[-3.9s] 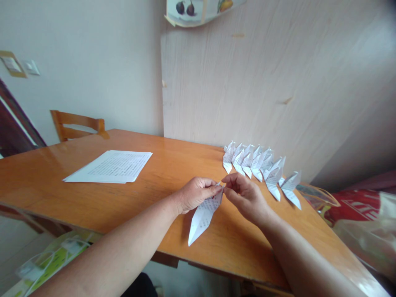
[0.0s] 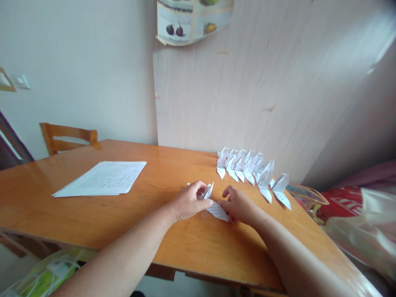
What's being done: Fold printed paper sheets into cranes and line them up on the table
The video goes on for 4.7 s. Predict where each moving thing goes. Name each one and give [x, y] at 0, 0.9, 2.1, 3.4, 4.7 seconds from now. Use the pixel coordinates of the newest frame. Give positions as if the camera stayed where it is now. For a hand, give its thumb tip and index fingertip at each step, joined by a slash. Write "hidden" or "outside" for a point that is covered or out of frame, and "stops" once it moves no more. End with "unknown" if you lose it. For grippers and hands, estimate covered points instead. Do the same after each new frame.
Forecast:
right hand: [221, 204]/[222, 198] [216, 201]/[216, 202] [217, 189]/[219, 193] [216, 194]/[217, 196] [219, 196]/[218, 197]

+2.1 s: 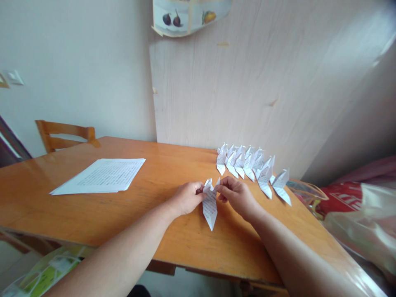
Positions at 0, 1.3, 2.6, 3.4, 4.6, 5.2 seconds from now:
right hand: [216, 186]/[219, 190] [216, 191]/[216, 192] [219, 193]/[218, 194] [218, 195]/[218, 197] [224, 193]/[220, 192] [224, 193]/[220, 194]

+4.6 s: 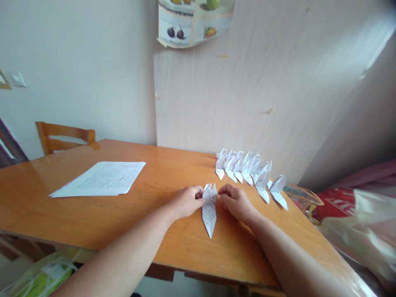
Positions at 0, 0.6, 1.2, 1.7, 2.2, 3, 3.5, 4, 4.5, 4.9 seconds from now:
white printed paper crane: [209, 205] [209, 205] [209, 205] [214, 202] [245, 182] [255, 179] [254, 181] [253, 182] stops
left hand: [207, 201]/[206, 201] [206, 202]/[205, 201] [205, 201]/[205, 202] [209, 196]/[209, 196] [237, 180]/[237, 178] [246, 177]/[245, 175] [246, 181]/[247, 179] [245, 182]/[245, 179] stops
right hand: [223, 197]/[219, 196] [223, 197]/[219, 198] [228, 192]/[225, 192] [306, 179]/[311, 182] [307, 179]/[310, 180] [307, 175]/[306, 175] [306, 175]/[306, 175] [304, 175]/[304, 174] stops

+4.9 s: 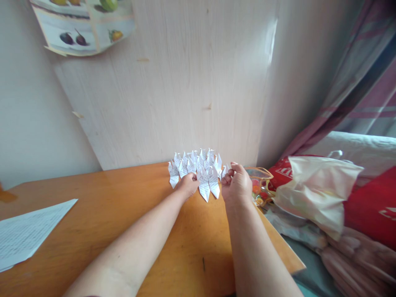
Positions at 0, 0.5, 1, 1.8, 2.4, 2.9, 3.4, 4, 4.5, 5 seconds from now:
printed paper sheet: [25, 232] [25, 232] [25, 232] [25, 232] [25, 232] [25, 232] [25, 232] [22, 240] [28, 240] [35, 237]
left hand: [200, 183]/[199, 180] [200, 183]/[198, 179] [191, 181]/[191, 178] [127, 201]/[128, 199] [105, 203]/[108, 203] [102, 206]/[106, 206] [88, 209]/[92, 208] [13, 245]/[3, 254] [15, 247]/[10, 258] [12, 248]/[15, 259]
right hand: [231, 166]/[233, 164] [230, 166]/[232, 164] [227, 167]/[229, 165] [180, 195]/[179, 195] [180, 207]/[177, 206] [178, 206]/[178, 207] stops

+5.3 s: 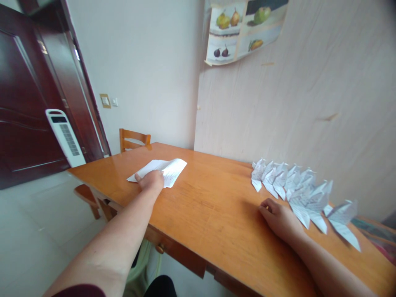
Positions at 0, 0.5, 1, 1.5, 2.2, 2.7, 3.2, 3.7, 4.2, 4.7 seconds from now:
printed paper sheet: [163, 172] [176, 165] [218, 192] [226, 201] [232, 204] stops
left hand: [161, 172]/[160, 180] [172, 166]/[173, 168] [212, 188]/[209, 191] [218, 178]/[217, 185] [226, 196]/[223, 194] [226, 193]/[227, 192] [232, 203]/[231, 198] [228, 227]/[234, 199] [230, 220]/[234, 200] [232, 212]/[233, 199]
right hand: [262, 208]/[262, 212] [262, 208]/[262, 211] [262, 208]/[262, 211] [263, 207]/[263, 210] [247, 220]/[246, 216] [246, 234]/[244, 206] [248, 230]/[242, 210] [246, 237]/[243, 208] [247, 234]/[242, 208] [247, 232]/[242, 209]

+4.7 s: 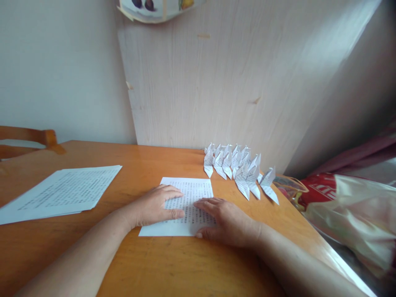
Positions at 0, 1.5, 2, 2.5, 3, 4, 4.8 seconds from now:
printed paper sheet: [181, 205] [187, 198] [185, 203] [184, 205] [188, 209] stops
left hand: [183, 215]/[185, 197] [184, 207]/[180, 210] [182, 204]/[177, 210] [161, 170]/[168, 176] [191, 212]/[195, 201] [194, 230]/[202, 218] [195, 233]/[199, 219]
right hand: [200, 234]/[194, 207] [203, 217]/[201, 191] [209, 214]/[208, 179] [209, 198]/[208, 186] [211, 199]/[213, 177] [209, 222]/[209, 223] [209, 226]/[207, 224]

